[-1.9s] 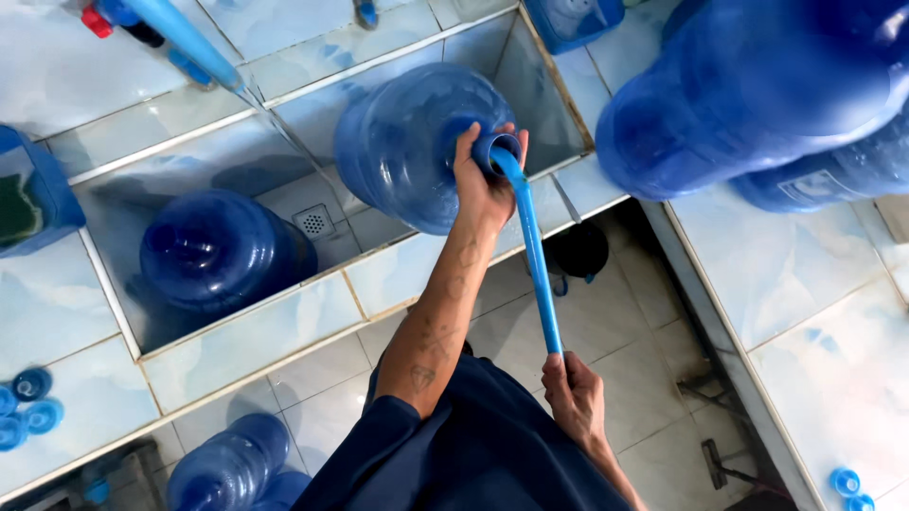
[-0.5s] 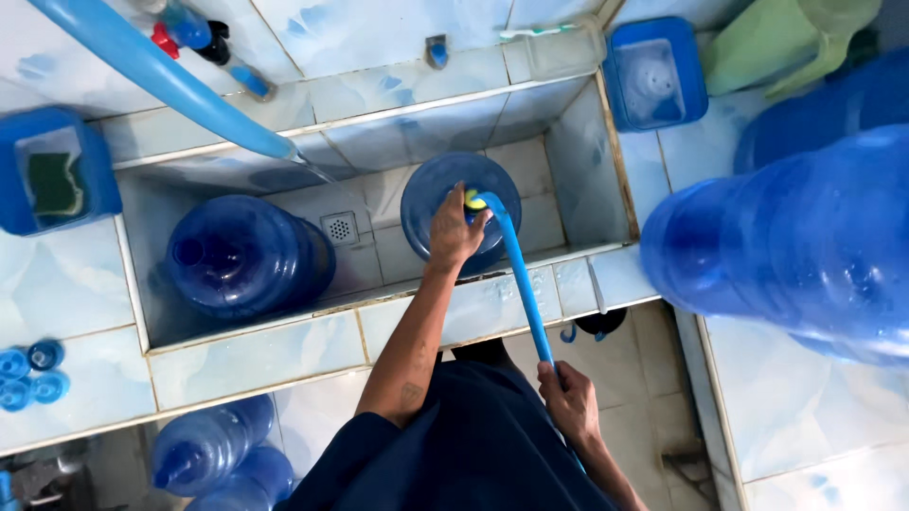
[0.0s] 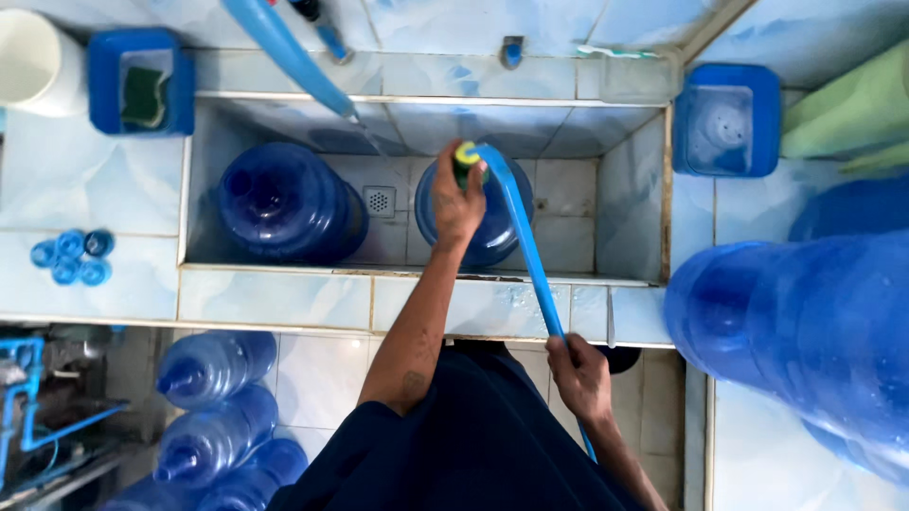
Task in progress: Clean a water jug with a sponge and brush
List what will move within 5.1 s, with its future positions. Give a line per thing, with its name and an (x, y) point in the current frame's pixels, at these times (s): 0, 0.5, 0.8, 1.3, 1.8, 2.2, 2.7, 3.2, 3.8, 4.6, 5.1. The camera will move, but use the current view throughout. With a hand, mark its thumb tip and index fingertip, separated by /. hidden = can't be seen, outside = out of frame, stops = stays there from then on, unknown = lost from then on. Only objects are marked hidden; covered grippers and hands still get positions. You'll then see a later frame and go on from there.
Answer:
blue hooked cleaning rod: (543, 291) (503, 228) (514, 268) (444, 261) (309, 249) (299, 248) (301, 257) (313, 262) (310, 264) (312, 265) (327, 290)
yellow and green sponge: (464, 158) (396, 135) (405, 138) (300, 157) (218, 178) (249, 183) (253, 181) (261, 177) (258, 180) (254, 184) (272, 184)
light blue water hose: (287, 54) (287, 54) (312, 36) (307, 71) stops
left hand: (480, 167)/(468, 145) (374, 110)/(397, 119) (399, 104)/(411, 117) (281, 132)/(302, 142) (228, 193)/(216, 163) (266, 203)/(263, 167) (265, 193)/(248, 166) (255, 181)/(259, 181) (269, 181)/(257, 178) (255, 202)/(251, 175) (254, 175)/(299, 177)
right hand: (546, 346)/(551, 365) (515, 272)/(515, 293) (513, 302)/(504, 319) (440, 297)/(437, 310) (308, 278)/(325, 299) (298, 279)/(308, 291) (298, 290)/(310, 301) (311, 294)/(319, 306) (307, 300)/(319, 308) (321, 298)/(319, 308) (336, 315)/(344, 325)

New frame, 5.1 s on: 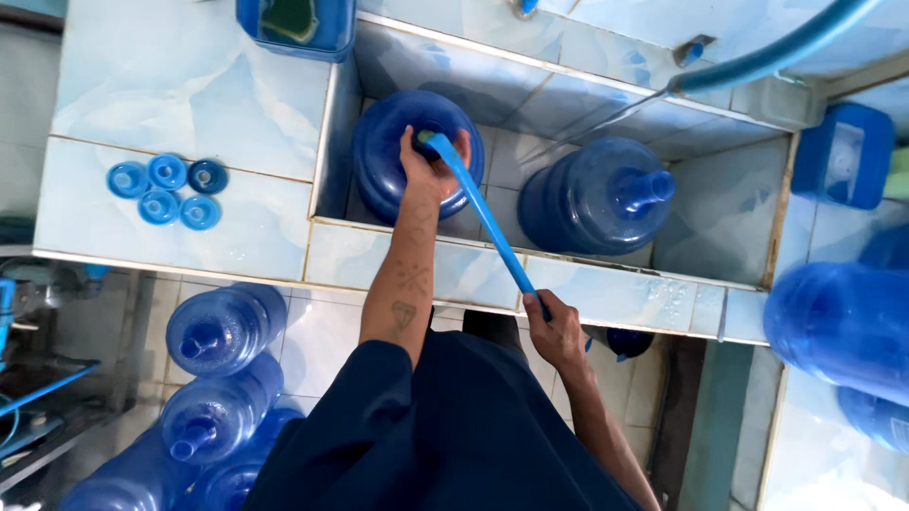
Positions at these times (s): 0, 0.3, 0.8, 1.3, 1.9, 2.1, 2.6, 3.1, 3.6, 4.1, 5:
blue water jug with yellow label: (416, 156) (433, 151) (473, 171) (486, 220) (499, 219) (506, 222) (495, 214) (541, 223) (527, 228) (544, 238) (524, 243)
blue hooked cleaning rod: (514, 267) (596, 309) (558, 342) (548, 369) (528, 314) (523, 295) (501, 325) (525, 324) (527, 376) (525, 373) (519, 422)
yellow and green sponge: (425, 138) (433, 147) (452, 171) (464, 207) (465, 187) (444, 187) (452, 125) (559, 111) (472, 198) (507, 200) (476, 221)
left hand: (409, 125)/(455, 135) (464, 146)/(483, 163) (554, 284)/(551, 285) (568, 350)/(559, 342) (566, 359)/(545, 341) (567, 366)/(540, 346) (538, 375)/(528, 369) (540, 385)/(544, 365) (553, 378)/(546, 374) (549, 391)/(540, 383) (550, 383)/(539, 390)
right hand: (532, 295)/(528, 305) (581, 306)/(583, 321) (559, 378)/(568, 348) (556, 415)/(552, 418) (536, 398)/(535, 408) (532, 395)/(535, 409) (515, 407)/(494, 427) (527, 403)/(499, 433) (527, 435)/(534, 444) (518, 437)/(524, 417) (509, 481)/(517, 461)

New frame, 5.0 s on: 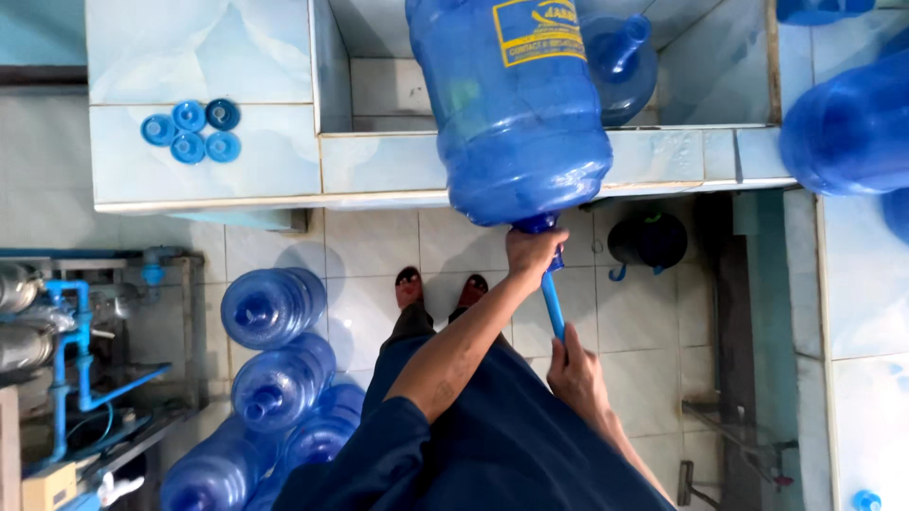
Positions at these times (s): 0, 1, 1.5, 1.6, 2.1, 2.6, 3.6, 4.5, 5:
blue water jug with yellow label: (508, 97) (525, 86) (517, 84) (521, 97) (532, 93) (540, 99) (506, 88) (521, 81) (515, 83)
blue hooked cleaning rod: (548, 287) (549, 282) (551, 290) (549, 281) (550, 279) (562, 292) (547, 243) stops
yellow and green sponge: (463, 99) (471, 121) (476, 131) (478, 133) (490, 142) (503, 152) (532, 89) (518, 87) (503, 79)
right hand: (550, 340)/(555, 324) (545, 321)/(550, 308) (553, 344)/(559, 329) (544, 318)/(553, 306) (547, 315)/(552, 303) (553, 305)/(559, 293) (548, 293)/(537, 298) (535, 285)/(537, 298) (534, 282)/(535, 291)

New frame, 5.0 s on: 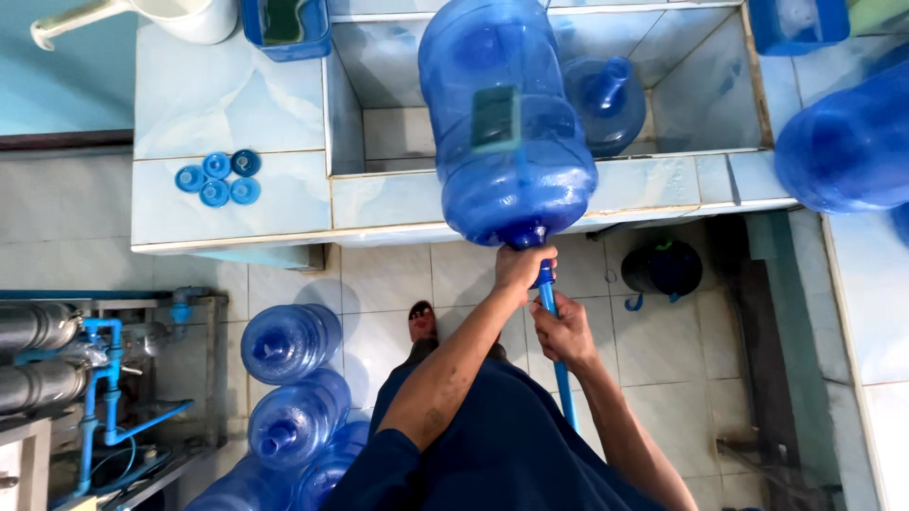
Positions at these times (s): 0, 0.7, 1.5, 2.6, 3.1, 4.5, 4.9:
blue water jug with yellow label: (506, 121) (505, 117) (507, 118) (522, 117) (497, 122) (487, 124) (490, 128)
blue hooked cleaning rod: (541, 270) (545, 280) (546, 280) (542, 287) (541, 298) (538, 293) (538, 303)
yellow and green sponge: (494, 118) (531, 111) (538, 119) (498, 128) (476, 135) (514, 127) (477, 142)
right hand: (534, 305)/(535, 314) (541, 306)/(541, 313) (543, 305)/(539, 320) (529, 307)/(539, 325) (531, 314)/(541, 337) (527, 325)/(542, 338) (528, 323)/(538, 344)

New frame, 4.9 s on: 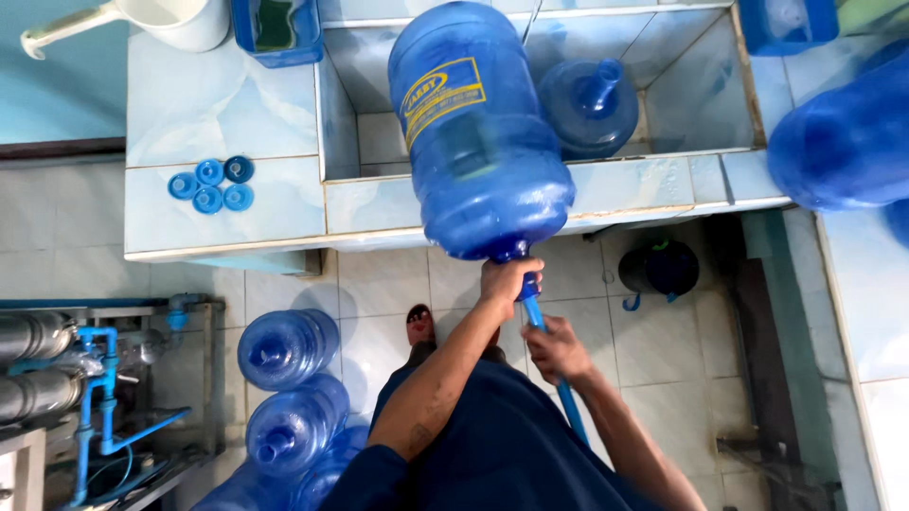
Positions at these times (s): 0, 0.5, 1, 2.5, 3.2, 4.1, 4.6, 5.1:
blue water jug with yellow label: (480, 131) (472, 130) (458, 129) (461, 120) (454, 120) stops
blue hooked cleaning rod: (531, 305) (539, 309) (537, 318) (532, 302) (524, 308) (524, 309) (529, 323) (529, 325)
yellow and green sponge: (467, 145) (503, 150) (460, 171) (512, 140) (462, 153) (473, 150) (486, 148) (493, 152)
left hand: (545, 259)/(534, 262) (551, 256)/(544, 259) (544, 245)/(536, 248) (534, 227)/(524, 228) (535, 228)/(521, 232) (535, 226)/(521, 227) (515, 227)/(507, 219) (512, 225)/(505, 218)
right hand: (521, 325)/(532, 347) (534, 346)/(540, 359) (530, 342)/(538, 357) (530, 360)/(543, 366) (521, 355)/(530, 366) (526, 362)/(536, 377) (530, 372)/(545, 382) (528, 376)/(543, 383)

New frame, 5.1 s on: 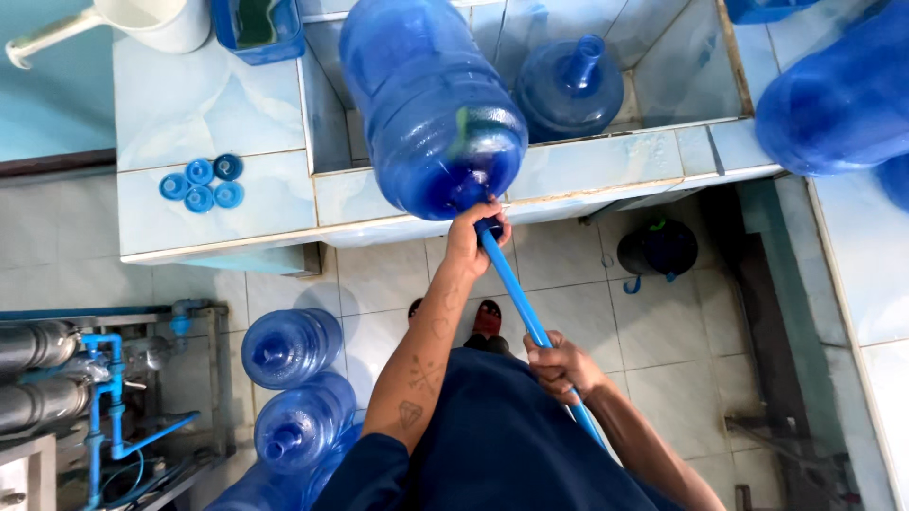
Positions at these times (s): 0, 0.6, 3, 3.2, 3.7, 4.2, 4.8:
blue water jug with yellow label: (433, 102) (456, 96) (462, 113) (462, 113) (401, 127) (437, 98) (450, 74)
blue hooked cleaning rod: (521, 302) (529, 298) (525, 281) (522, 284) (551, 264) (557, 242) (529, 169)
yellow and green sponge: (476, 132) (468, 145) (481, 175) (518, 166) (511, 153) (503, 138) (467, 76)
left hand: (501, 205)/(493, 199) (518, 200)/(508, 199) (527, 219)/(516, 220) (524, 220)/(522, 214) (528, 167)/(519, 175) (486, 101)/(487, 116) (454, 61)/(478, 78)
right hand: (523, 353)/(538, 359) (526, 348)/(540, 366) (513, 285)/(526, 299) (526, 277)/(522, 310) (548, 285)/(553, 282) (562, 250)/(558, 248) (528, 178)/(530, 168)

